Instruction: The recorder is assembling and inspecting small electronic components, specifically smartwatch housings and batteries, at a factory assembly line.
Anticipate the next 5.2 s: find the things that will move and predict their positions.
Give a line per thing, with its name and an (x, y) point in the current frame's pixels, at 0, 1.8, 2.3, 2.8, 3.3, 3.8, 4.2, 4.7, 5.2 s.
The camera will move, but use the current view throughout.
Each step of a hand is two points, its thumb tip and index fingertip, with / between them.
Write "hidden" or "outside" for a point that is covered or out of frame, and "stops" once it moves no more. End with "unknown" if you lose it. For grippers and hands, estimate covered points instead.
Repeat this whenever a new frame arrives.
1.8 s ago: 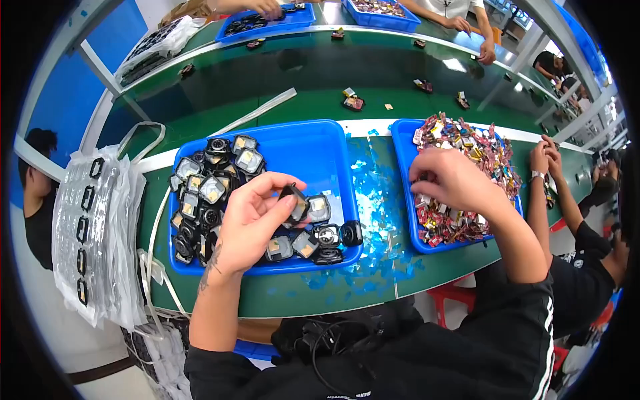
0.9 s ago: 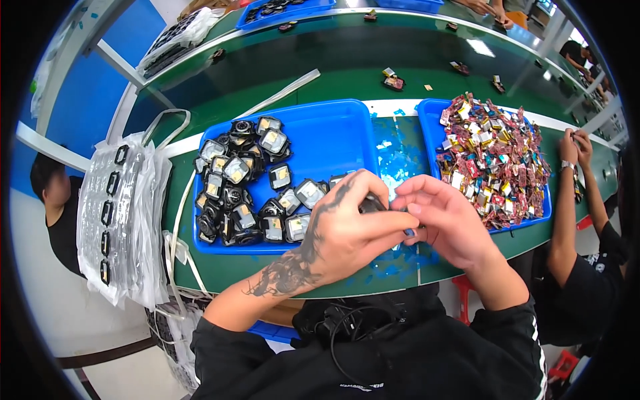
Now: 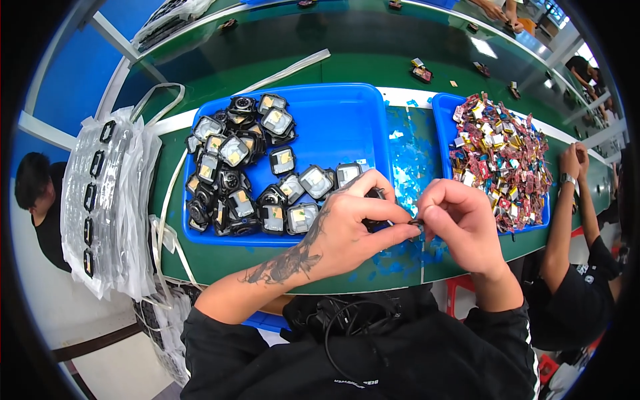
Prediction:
black smartwatch housing: (376, 208) (372, 211) (380, 192) (409, 187) (409, 190) (410, 195) (415, 205) (391, 171) (387, 193)
red circuit board with battery: (417, 223) (413, 210) (401, 221) (410, 199) (404, 204) (402, 209) (403, 207) (403, 204) (403, 218)
left hand: (402, 236)/(403, 225) (399, 220)/(403, 207) (385, 196)/(400, 176) (396, 209)/(408, 172) (396, 214)/(407, 177) (393, 218)/(405, 180) (395, 222)/(413, 184) (374, 181)/(386, 145) (384, 211)/(401, 194)
right hand: (422, 209)/(421, 218) (417, 214)/(419, 196) (406, 215)/(402, 197) (417, 204)/(420, 193) (411, 208)/(418, 204) (412, 211)/(419, 215) (416, 222)/(431, 223) (407, 227)/(418, 197) (412, 221)/(411, 207)

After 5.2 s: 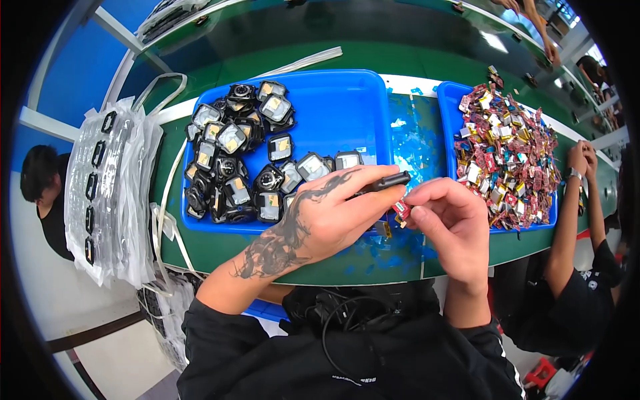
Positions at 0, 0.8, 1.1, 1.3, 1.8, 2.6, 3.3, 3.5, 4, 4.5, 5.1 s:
black smartwatch housing: (385, 183) (390, 187) (389, 187) (400, 181) (364, 199) (361, 161) (374, 167) (377, 164) (358, 157) (362, 160) (363, 165)
red circuit board with battery: (402, 210) (410, 204) (408, 204) (409, 199) (383, 204) hidden hidden hidden hidden hidden hidden
left hand: (382, 202)/(399, 185) (390, 210)/(394, 195) (390, 212)/(395, 199) (392, 213)/(410, 168) (376, 210)/(381, 162) (359, 180)/(357, 134) (368, 187)/(376, 142) (370, 187)/(377, 142) (346, 166)/(357, 131) (347, 162)/(363, 134) (354, 165)/(369, 139)
right hand: (411, 214)/(410, 199) (424, 205)/(424, 197) (416, 217)/(420, 198) (414, 212)/(417, 195) (386, 213)/(391, 198) (568, 71)/(562, 51) unknown

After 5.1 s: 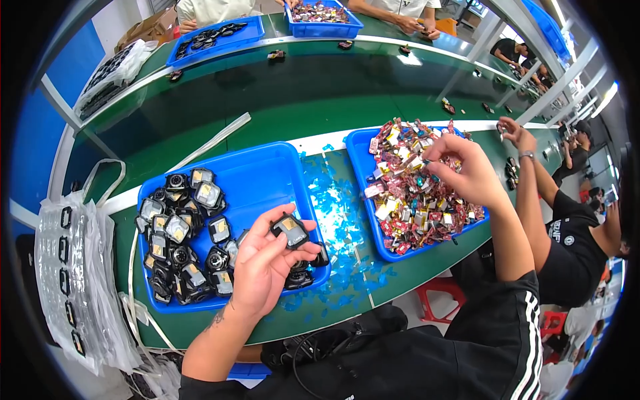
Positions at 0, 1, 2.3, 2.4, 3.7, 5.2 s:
black smartwatch housing: (290, 232) (311, 249) (284, 231) (284, 231) (301, 240) (319, 225)
red circuit board with battery: (423, 163) (336, 255) (313, 225) (313, 225) (329, 241) (318, 244)
left hand: (282, 234)/(291, 207) (334, 268)/(331, 260) (309, 242)/(314, 234) (309, 243)/(314, 235) (323, 255)/(330, 251) (310, 249)/(316, 219)
right hand: (432, 169)/(436, 161) (345, 247)/(344, 243) (342, 214)/(340, 204) (341, 213)/(338, 203) (381, 217)/(372, 202) (325, 240)/(323, 234)

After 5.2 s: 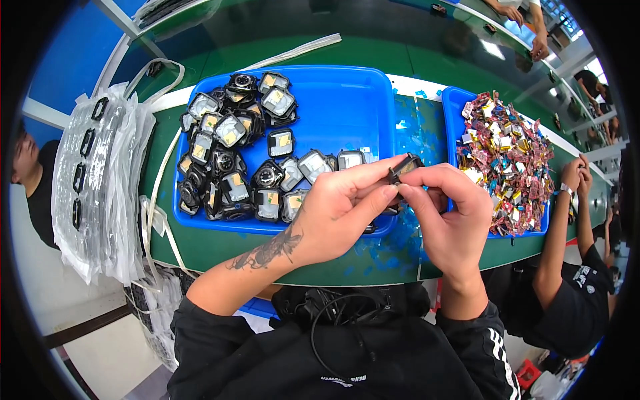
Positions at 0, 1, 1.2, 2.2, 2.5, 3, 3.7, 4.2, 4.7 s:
black smartwatch housing: (404, 169) (407, 172) (404, 183) (413, 182) (413, 185) (403, 140) (468, 71) stops
red circuit board with battery: (397, 190) (407, 195) (415, 215) (425, 197) (424, 195) (408, 151) (472, 71) stops
black smartwatch housing: (281, 143) (281, 143) (281, 143) (281, 143) (281, 143) (281, 143) (308, 141) (348, 155) (382, 180)
red circuit board with battery: hidden hidden hidden hidden hidden hidden hidden (510, 128) (411, 180)
left hand: (387, 192)/(400, 161) (376, 173)/(389, 125) (386, 205)/(417, 189) (394, 209)/(411, 174) (394, 205)/(408, 158) (354, 155)/(359, 128) (305, 142)/(307, 130) (353, 166)/(372, 127) (393, 206)/(416, 186)
right hand: (407, 187)/(409, 179) (406, 210)/(417, 188) (418, 212)/(423, 194) (411, 204)/(433, 181) (409, 201)/(434, 175) (415, 139)/(416, 96) (465, 94)/(465, 91) (508, 131)/(505, 133) (412, 174)/(406, 174)

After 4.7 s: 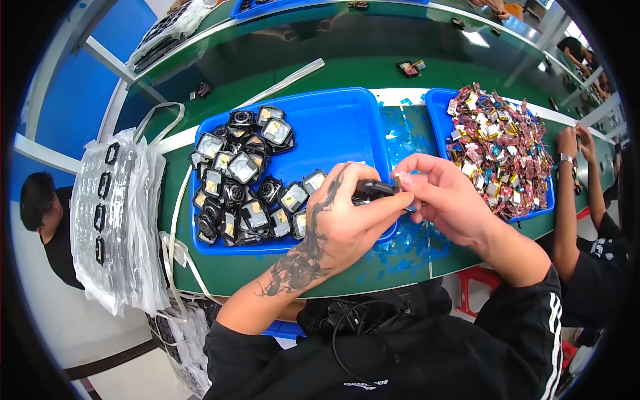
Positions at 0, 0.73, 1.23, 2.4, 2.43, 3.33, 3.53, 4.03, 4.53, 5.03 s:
black smartwatch housing: (375, 190) (372, 186) (374, 198) (370, 183) (371, 182) (281, 129) (290, 125) (375, 160) (383, 164) (384, 167)
red circuit board with battery: (403, 185) (409, 204) (408, 213) (392, 192) (393, 191) hidden hidden (380, 192) stops
left hand: (392, 213)/(407, 190) (407, 215)/(402, 204) (398, 222)/(395, 208) (384, 197)/(380, 149) (384, 198)/(381, 150) (275, 133)/(273, 104) (288, 130)/(293, 110) (367, 182)/(372, 140) (373, 190)/(378, 147) (374, 190)/(380, 152)
right hand: (402, 179)/(398, 181) (422, 185)/(416, 172) (406, 194)/(410, 192) (399, 195)/(397, 181) (399, 195)/(397, 181) (344, 207)/(341, 194) (345, 201)/(343, 192) (386, 172)/(390, 160) (389, 181)/(390, 178) (390, 183)/(392, 182)

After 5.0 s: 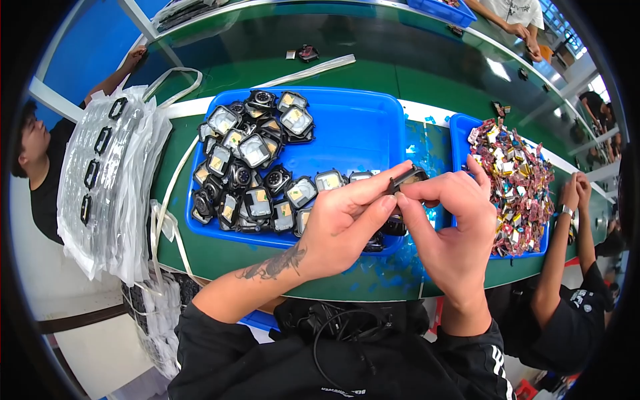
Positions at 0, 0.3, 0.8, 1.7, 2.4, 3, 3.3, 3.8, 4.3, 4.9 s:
black smartwatch housing: (407, 181) (408, 187) (398, 172) (400, 202) (408, 193) (409, 194) (409, 196) (406, 199) (398, 192) (450, 90)
red circuit board with battery: (397, 207) (397, 211) (405, 210) (416, 226) (412, 208) (408, 209) (410, 209) (405, 209) (396, 199) (438, 88)
left hand: (391, 201)/(403, 165) (388, 201)/(402, 168) (380, 180)/(376, 128) (393, 227)/(403, 214) (399, 221)/(412, 181) (398, 213)/(403, 166) (401, 213)/(409, 176) (402, 213)/(409, 183) (394, 208)/(400, 174) (261, 163)/(253, 148)
right hand: (409, 198)/(413, 198) (409, 206)/(420, 206) (412, 228)/(431, 191) (428, 218)/(429, 212) (416, 213)/(435, 208) (413, 211)/(438, 187) (413, 214)/(436, 182) (411, 214)/(432, 184) (401, 206)/(415, 173) (440, 92)/(448, 85)

